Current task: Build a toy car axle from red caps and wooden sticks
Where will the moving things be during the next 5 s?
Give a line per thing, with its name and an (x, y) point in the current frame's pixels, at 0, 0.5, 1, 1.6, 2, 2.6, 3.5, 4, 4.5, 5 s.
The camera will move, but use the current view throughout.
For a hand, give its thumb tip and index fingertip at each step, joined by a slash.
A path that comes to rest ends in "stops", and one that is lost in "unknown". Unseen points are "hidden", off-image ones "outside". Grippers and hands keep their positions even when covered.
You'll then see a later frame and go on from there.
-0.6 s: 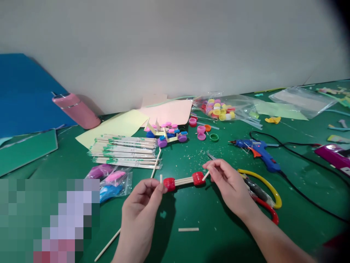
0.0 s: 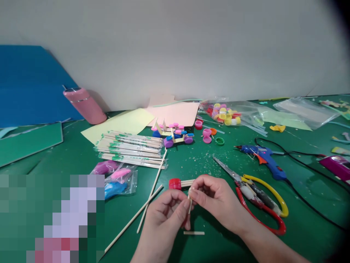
left hand: (193, 199)/(190, 206) (197, 202)/(197, 217) (196, 201)/(197, 218) (198, 205)/(197, 218) (200, 207)/(198, 222) (193, 201)/(198, 213) (194, 204)/(196, 215) (192, 207)/(197, 215) (186, 210)/(187, 198) (198, 219)/(203, 235)
right hand: (189, 193)/(191, 198) (190, 195)/(195, 200) (189, 195)/(194, 200) (189, 200)/(192, 202) (190, 200)/(194, 203) (189, 218)/(186, 183) (190, 222)/(183, 184) (195, 218)/(192, 191) (190, 202)/(204, 217) (202, 217)/(212, 226)

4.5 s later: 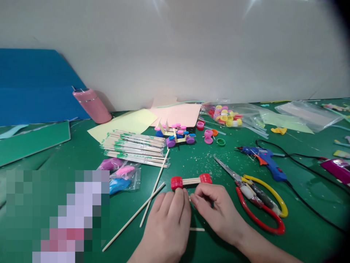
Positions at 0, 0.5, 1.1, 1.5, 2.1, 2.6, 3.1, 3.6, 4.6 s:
left hand: (187, 205)/(189, 195) (199, 214)/(203, 229) (191, 194)/(198, 203) (193, 196)/(197, 202) (192, 195)/(197, 201) (188, 191)/(193, 198) stops
right hand: (191, 198)/(204, 212) (203, 213)/(212, 221) (189, 220)/(188, 181) (188, 212)/(185, 178) (188, 214)/(181, 187) (183, 222)/(182, 181) (184, 214)/(181, 186) (183, 217)/(181, 185) (184, 214)/(185, 175)

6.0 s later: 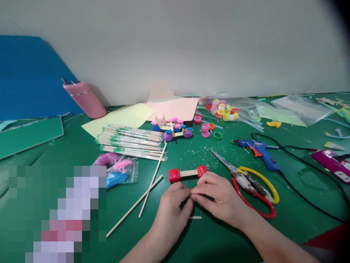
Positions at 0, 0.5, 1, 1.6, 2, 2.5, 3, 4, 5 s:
short wooden stick: hidden hidden hidden hidden hidden hidden (193, 191) (183, 187) hidden
short wooden stick: hidden hidden hidden hidden hidden hidden (195, 192) (185, 187) hidden
scissors with red and yellow handles: (242, 178) (242, 178) (242, 178) (242, 178) (242, 178) (242, 178) (242, 178) (240, 194) (231, 208)
left hand: (191, 197)/(196, 208) (190, 197)/(196, 205) (190, 196)/(196, 206) (190, 196)/(196, 205) (191, 195)/(197, 203) (198, 195)/(204, 200) (198, 190)/(203, 196) (188, 187)/(193, 194) (191, 197)/(197, 197)
right hand: (194, 196)/(190, 197) (195, 197)/(189, 196) (195, 196)/(190, 195) (196, 195)/(190, 195) (195, 196)/(190, 196) (197, 189)/(197, 194) (210, 181)/(205, 178) (239, 209)/(236, 180) (235, 226)/(225, 187)

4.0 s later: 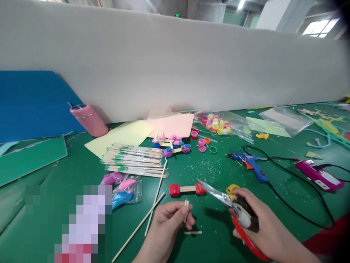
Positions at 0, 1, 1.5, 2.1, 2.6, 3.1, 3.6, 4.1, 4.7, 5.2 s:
scissors with red and yellow handles: (235, 208) (228, 222) (229, 222) (228, 223) (228, 225) (227, 221) (227, 222) (227, 221) (225, 220) (224, 218)
left hand: (190, 206)/(195, 211) (193, 215)/(198, 214) (194, 215)/(198, 221) (191, 216)/(196, 231) (191, 217)/(197, 230) (189, 210)/(190, 226) (189, 213)/(192, 227) (188, 215)/(194, 222) stops
right hand: (235, 222)/(231, 195) (232, 239)/(222, 202) (232, 237)/(222, 207) (223, 238)/(225, 217) (220, 230)/(223, 221) (224, 236)/(225, 215) (223, 238)/(225, 217) (223, 240)/(227, 219) (221, 238)/(224, 218) (220, 238)/(224, 217)

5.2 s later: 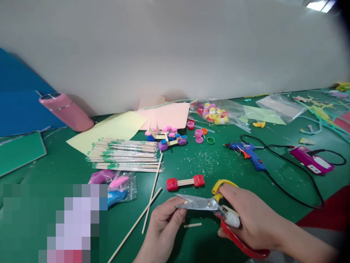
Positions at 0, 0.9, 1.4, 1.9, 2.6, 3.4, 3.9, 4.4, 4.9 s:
short wooden stick: hidden hidden (184, 201) (181, 202) (179, 202) (193, 198) (193, 196) stops
short wooden stick: hidden hidden (187, 202) (184, 205) (182, 202) (196, 198) (195, 198) (192, 198) (192, 197)
scissors with red and yellow handles: (224, 210) (224, 214) (224, 199) (214, 197) (210, 192) (230, 173) stops
left hand: (188, 208)/(195, 216) (187, 210)/(194, 214) (186, 203)/(193, 207) (187, 199)/(190, 203) (185, 197)/(187, 199) (198, 191)/(200, 194) (197, 194)/(204, 197) (195, 194)/(201, 196) (195, 193)/(201, 195)
right hand: (220, 230)/(223, 209) (220, 232)/(223, 211) (214, 209)/(220, 204) (200, 206)/(203, 197) (202, 199)/(201, 182) (191, 215)/(189, 183) (190, 214)/(186, 184) (192, 213)/(187, 185) (192, 212)/(187, 185)

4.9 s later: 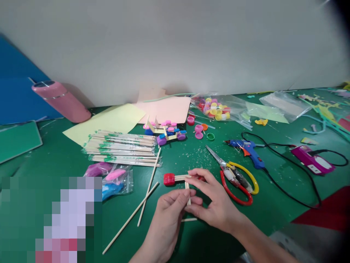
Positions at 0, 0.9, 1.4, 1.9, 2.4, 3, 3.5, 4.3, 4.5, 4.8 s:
left hand: (192, 190)/(198, 192) (193, 191)/(197, 196) (194, 192)/(198, 197) (193, 191)/(197, 196) (194, 191)/(199, 197) (192, 190)/(195, 196) (192, 190)/(194, 199) (192, 191)/(193, 199) (192, 192)/(194, 200) (192, 190)/(194, 196)

